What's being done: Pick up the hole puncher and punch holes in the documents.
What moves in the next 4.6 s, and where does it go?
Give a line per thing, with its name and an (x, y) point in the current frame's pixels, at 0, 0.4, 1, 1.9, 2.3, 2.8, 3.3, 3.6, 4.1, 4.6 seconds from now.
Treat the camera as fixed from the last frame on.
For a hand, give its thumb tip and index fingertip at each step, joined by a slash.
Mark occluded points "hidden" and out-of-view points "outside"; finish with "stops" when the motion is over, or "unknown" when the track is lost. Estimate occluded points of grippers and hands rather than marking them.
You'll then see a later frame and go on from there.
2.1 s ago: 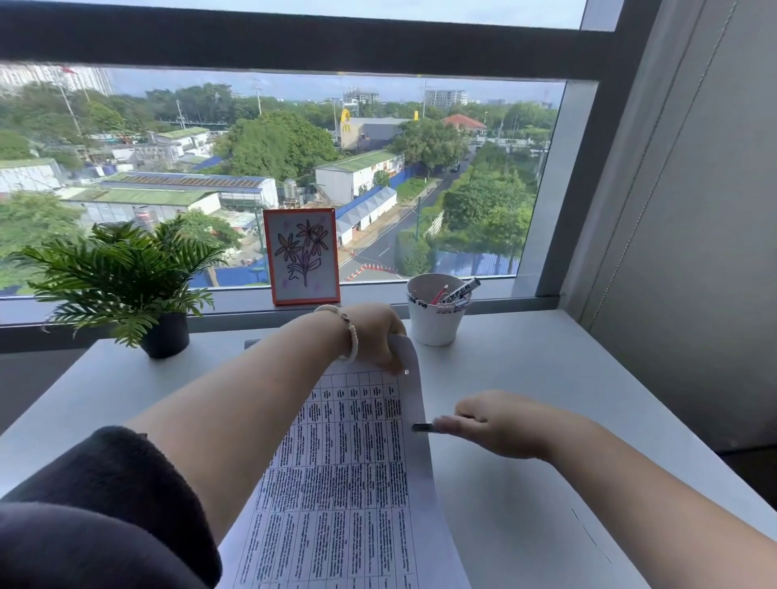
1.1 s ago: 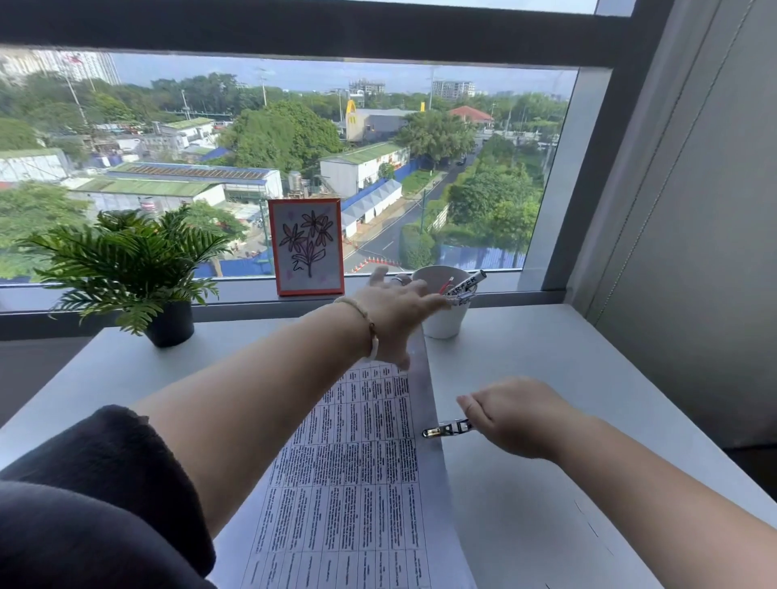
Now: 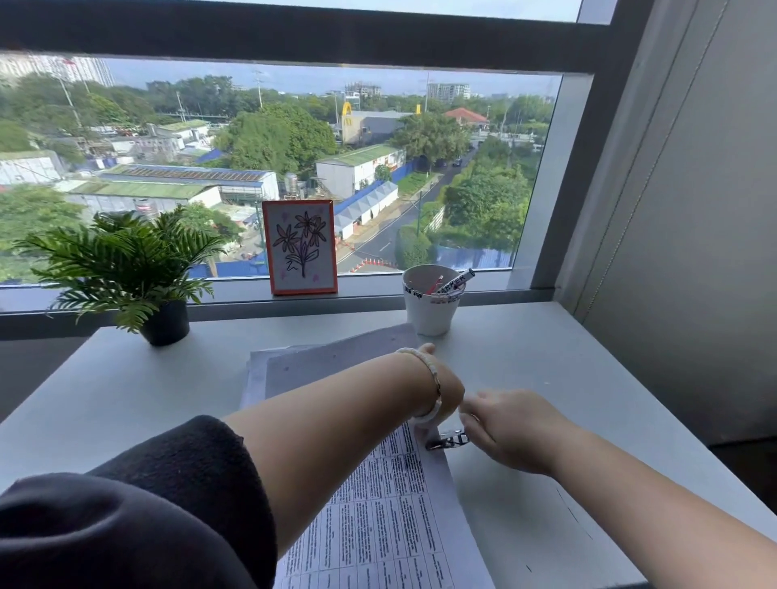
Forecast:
green-handled hole puncher: (464, 437) (458, 435) (439, 425) (436, 425) (447, 417) (443, 423) (457, 430) (498, 454) (471, 464) (476, 495)
printed sheets labeled IT Logs: (370, 474) (367, 469) (346, 463) (341, 451) (331, 445) (328, 430) (349, 447) (334, 452) (329, 457) (322, 461)
left hand: (428, 429)/(434, 414) (421, 419)/(424, 409) (413, 410)/(401, 411) (408, 408)/(389, 411) (393, 409)/(383, 403) (387, 377)/(373, 369) (409, 426)/(418, 416) (411, 433)/(402, 430) (402, 417)/(389, 426) (396, 407)/(398, 421)
right hand: (455, 409)/(466, 413) (453, 408)/(495, 432) (433, 404)/(463, 413) (428, 402)/(464, 421) (443, 386)/(478, 411) (423, 482)/(429, 471) (425, 471)/(458, 484) (494, 430)/(526, 476) (469, 453)/(516, 480) (457, 462)/(495, 482)

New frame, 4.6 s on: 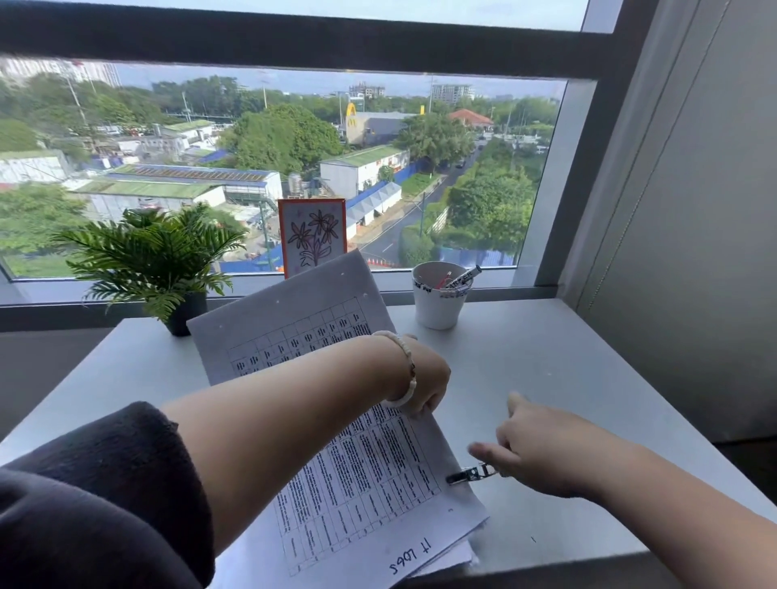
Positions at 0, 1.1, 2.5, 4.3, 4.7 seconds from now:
green-handled hole puncher: (484, 471) (505, 473) (492, 485) hidden hidden
printed sheets labeled IT Logs: (342, 437) (365, 431) (363, 422) hidden hidden
left hand: (410, 390)/(413, 401) (455, 465)/(456, 446) (470, 471)/(448, 463) (248, 526)/(204, 512) unknown
right hand: (467, 440)/(502, 461) (491, 432)/(531, 468) (485, 472)/(552, 491) unknown

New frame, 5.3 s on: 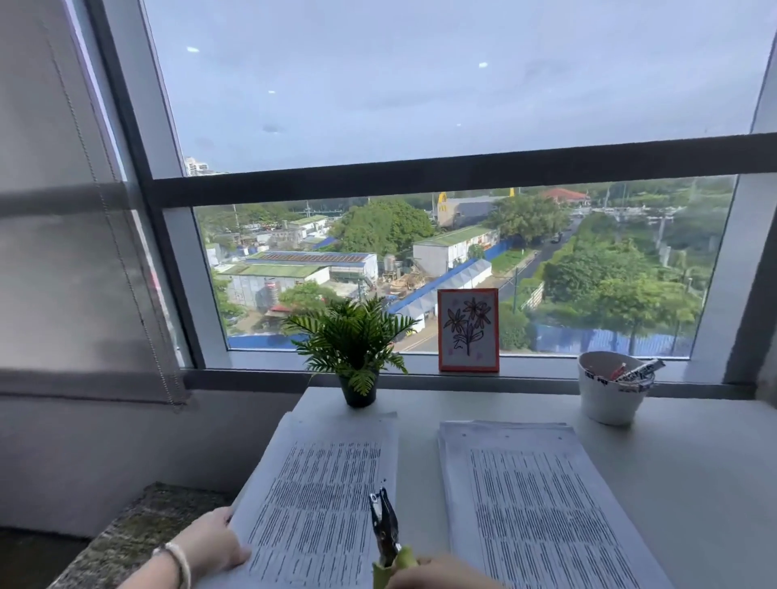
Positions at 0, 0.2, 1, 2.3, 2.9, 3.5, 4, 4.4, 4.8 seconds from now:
green-handled hole puncher: (390, 549) (382, 551) (622, 516) (618, 530) (615, 529) (613, 519) (604, 519) (595, 524) (611, 508)
printed sheets labeled Tasklist: (534, 510) (534, 510) (529, 537) (524, 537) (524, 538) (521, 532) (524, 535) stops
left hand: (245, 556)/(253, 530) (246, 548)/(253, 526) (458, 532)/(456, 540) (486, 540)/(467, 502) (495, 549)/(466, 492) (490, 555)/(456, 497) (489, 554)/(451, 492) stops
right hand: (382, 577)/outside outside (599, 533)/(603, 542) (596, 540)/(593, 549) (593, 544)/(593, 554) (598, 539)/(605, 559) (592, 550)/(611, 553) (594, 548)/(623, 562) (602, 536)/(620, 552)

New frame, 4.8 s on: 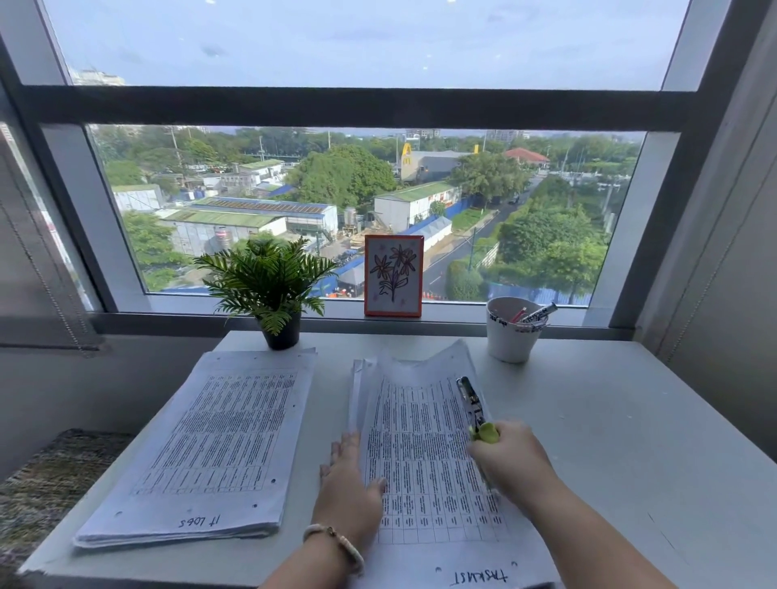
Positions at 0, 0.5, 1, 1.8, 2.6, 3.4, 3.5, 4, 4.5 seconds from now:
green-handled hole puncher: (482, 425) (532, 411) (531, 427) (547, 396) (538, 387) (538, 391) (544, 393) (571, 425) (574, 424)
printed sheets labeled Tasklist: (427, 455) (434, 428) (442, 451) (439, 437) (434, 434) (437, 436) (444, 437) (475, 453) (468, 459)
left hand: (380, 467)/(348, 417) (390, 438)/(335, 397) (406, 454)/(404, 465) (405, 426)/(401, 428) (399, 424)/(403, 428) (403, 422)/(407, 423) (407, 422)/(410, 423) (436, 437)/(437, 436) (430, 439)/(434, 443)
right hand: (473, 448)/(482, 459) (512, 426)/(491, 418) (511, 441)/(492, 441) (518, 395)/(557, 409) (512, 386)/(551, 408) (516, 401)/(555, 415) (523, 404)/(560, 416) (556, 443)/(589, 447) (571, 444)/(589, 436)

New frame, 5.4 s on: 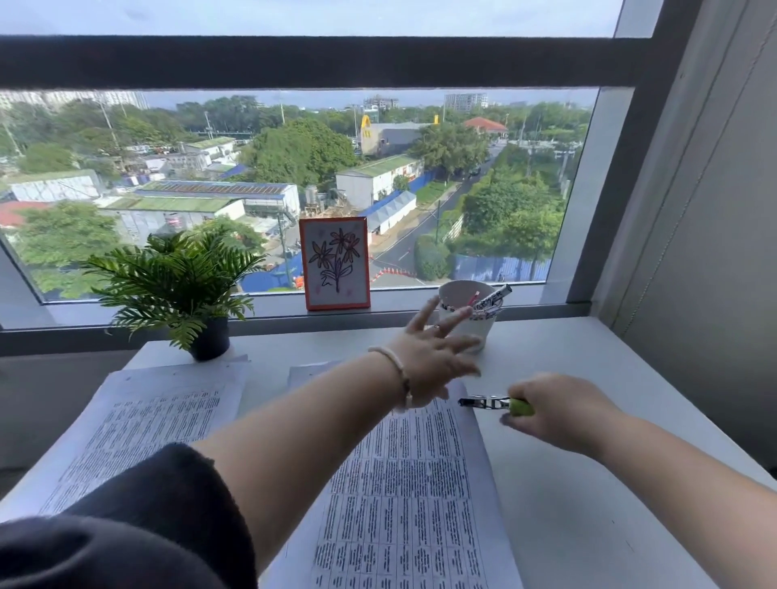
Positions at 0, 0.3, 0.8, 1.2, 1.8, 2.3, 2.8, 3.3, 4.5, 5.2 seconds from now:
green-handled hole puncher: (507, 404) (508, 410) (509, 452) (512, 458) (499, 468) (520, 451) (500, 475) (501, 465) (506, 448) (504, 459)
printed sheets labeled Tasklist: (401, 474) (406, 477) (397, 477) (390, 493) (391, 466) (400, 472) (407, 479) (398, 467) stops
left hand: (450, 389)/(485, 366) (459, 399)/(454, 396) (441, 375)/(435, 375) (451, 399)/(457, 400) (430, 364)/(431, 371) (463, 403)/(458, 404) (457, 410)/(463, 414) (459, 419)/(459, 417) (458, 407)/(456, 409) (440, 428)/(430, 416)
right hand: (496, 408)/(520, 407) (499, 409)/(508, 405) (500, 465)/(504, 434) (500, 471)/(506, 456) (502, 503)/(483, 498) (514, 481)/(509, 474) (493, 509)/(482, 503) (492, 504)/(469, 491) (495, 446)/(521, 448) (497, 455)/(526, 459)

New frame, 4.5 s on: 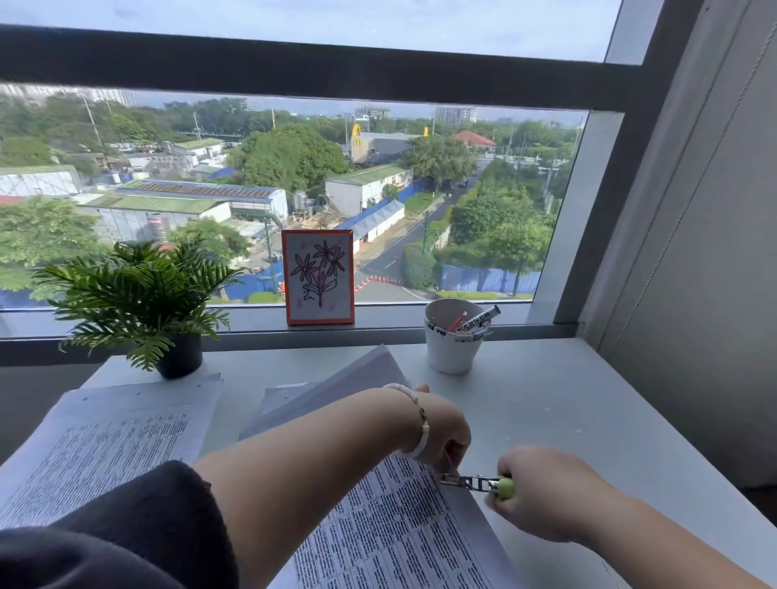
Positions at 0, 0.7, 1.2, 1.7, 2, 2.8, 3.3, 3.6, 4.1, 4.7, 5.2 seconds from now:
green-handled hole puncher: (492, 486) (489, 498) (492, 495) (490, 492) (501, 495) (495, 534) outside outside (535, 563) (533, 557) (538, 555)
printed sheets labeled Tasklist: (376, 504) (376, 507) (384, 503) (376, 497) (371, 491) (372, 507) (366, 523) (367, 528) (364, 530) (360, 528) (366, 527)
left hand: (442, 440)/(439, 441) (422, 461)/(412, 447) (435, 459)/(421, 457) (440, 459)/(422, 458) (421, 449)/(416, 446) (437, 469)/(441, 465) (465, 525)/(459, 509) (462, 534)/(466, 527) (476, 555)/(462, 536) (476, 531)/(467, 522) (473, 527)/(481, 524)
right hand: (480, 483)/(507, 485) (483, 493)/(513, 499) (481, 494)/(497, 472) (483, 490)/(518, 495) (494, 490)/(529, 496) (482, 570)/(484, 571) outside outside (548, 563)/(556, 556) (535, 545)/(538, 530) (545, 548)/(550, 545)

